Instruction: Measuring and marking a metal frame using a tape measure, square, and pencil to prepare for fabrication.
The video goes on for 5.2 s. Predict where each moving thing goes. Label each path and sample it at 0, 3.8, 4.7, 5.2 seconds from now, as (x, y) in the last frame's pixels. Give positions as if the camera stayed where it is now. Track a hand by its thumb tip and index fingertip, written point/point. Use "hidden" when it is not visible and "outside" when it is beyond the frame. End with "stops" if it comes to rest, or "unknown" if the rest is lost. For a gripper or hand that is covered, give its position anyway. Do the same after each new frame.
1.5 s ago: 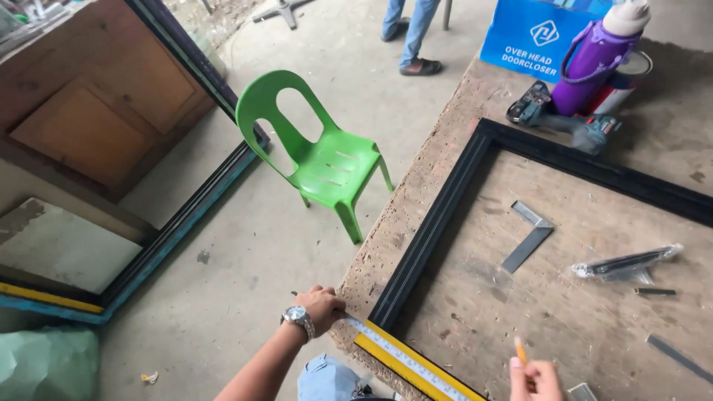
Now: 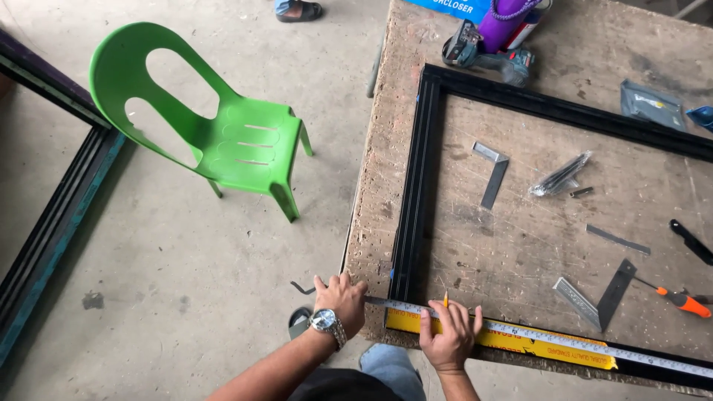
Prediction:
tape measure: (354, 297) (372, 302) (351, 300) (451, 323)
left hand: (355, 305)/(361, 288) (381, 306)/(375, 300) (378, 321)/(372, 309) unknown

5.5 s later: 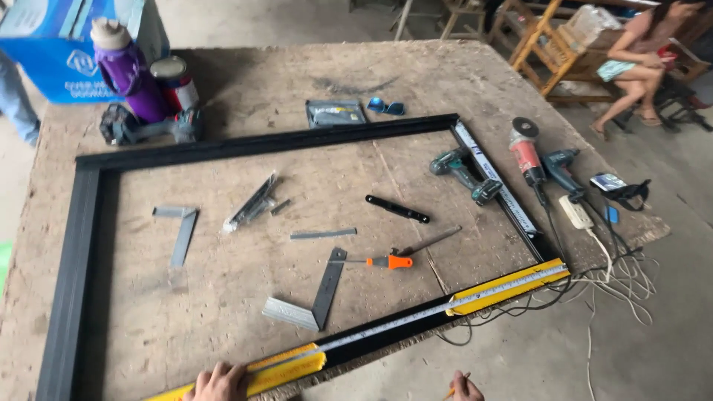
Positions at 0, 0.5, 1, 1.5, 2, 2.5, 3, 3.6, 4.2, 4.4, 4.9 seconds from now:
tape measure: (232, 379) (276, 360) (271, 371) (278, 377) (267, 372) (265, 375) stops
yellow pencil: hidden (454, 321) (410, 322) (396, 337) (390, 333) stops
left hand: (251, 383)/(245, 382) (299, 355)/(291, 356) (294, 362)/(291, 357) (292, 367)/(297, 360) stops

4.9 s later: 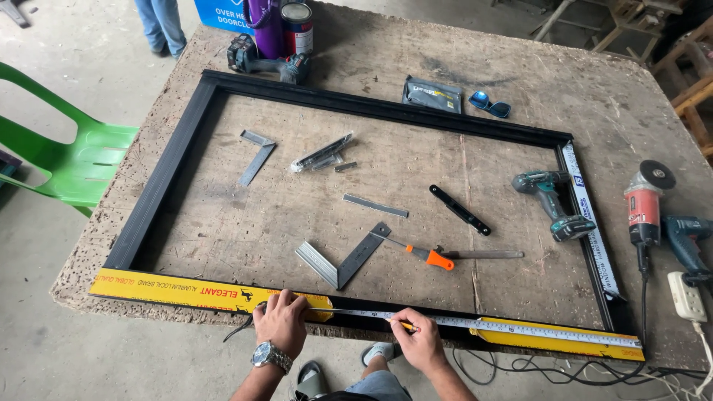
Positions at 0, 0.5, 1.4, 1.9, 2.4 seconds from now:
tape measure: (274, 310) (291, 327) (325, 334) (238, 322) (320, 322)
yellow pencil: (403, 324) (410, 368) (343, 328) (425, 325) (484, 324)
left hand: (305, 313)/(309, 309) (304, 328)/(311, 330) (324, 332)/(335, 318) (122, 307)/(61, 315) (129, 299)/(83, 288)
right hand: (393, 321)/(392, 325) (415, 349)/(405, 344) (315, 355)/(327, 309) unknown

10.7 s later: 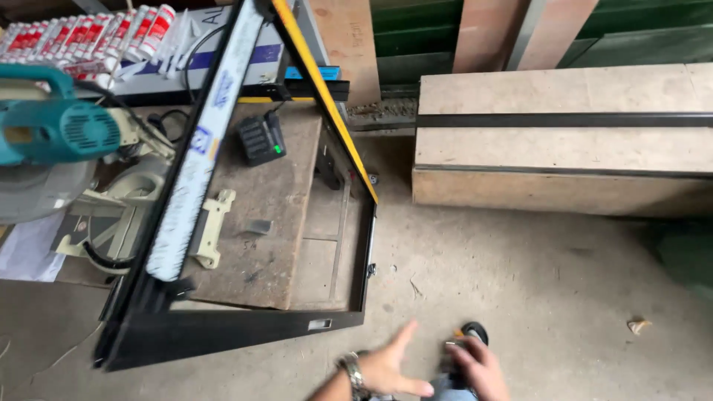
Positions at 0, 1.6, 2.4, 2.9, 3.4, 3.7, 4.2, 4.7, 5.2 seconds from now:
tape measure: (455, 354) outside stops
yellow pencil: (458, 334) hidden outside outside outside outside outside outside outside
left hand: (416, 364)/(404, 309) outside outside outside outside outside outside outside outside

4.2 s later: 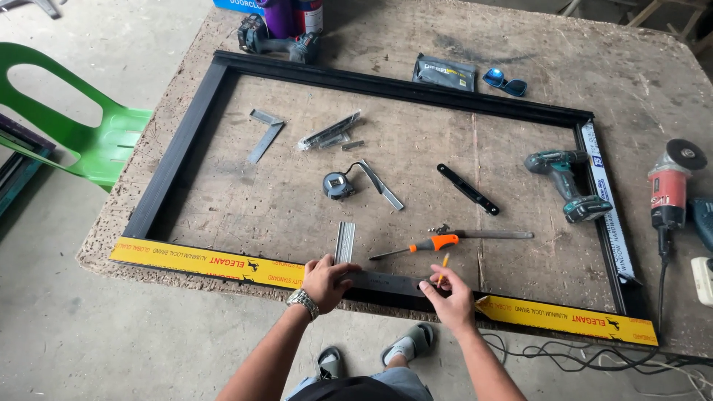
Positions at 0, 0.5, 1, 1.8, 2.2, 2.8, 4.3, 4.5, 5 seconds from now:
yellow pencil: (442, 271) (457, 282) (453, 296) (448, 303) (443, 299) (381, 296) (361, 294) stops
left hand: (351, 282)/(360, 268) (352, 282)/(361, 269) (353, 283)/(361, 269) (352, 283)/(361, 269) (352, 283)/(361, 269) (351, 283)/(359, 269) (336, 279)/(358, 270) stops
right hand: (424, 285)/(431, 271) (464, 275)/(454, 280) (442, 294)/(441, 292) (436, 300)/(441, 307) (427, 299)/(430, 303) (373, 295)/(376, 299) (351, 293)/(353, 297) stops

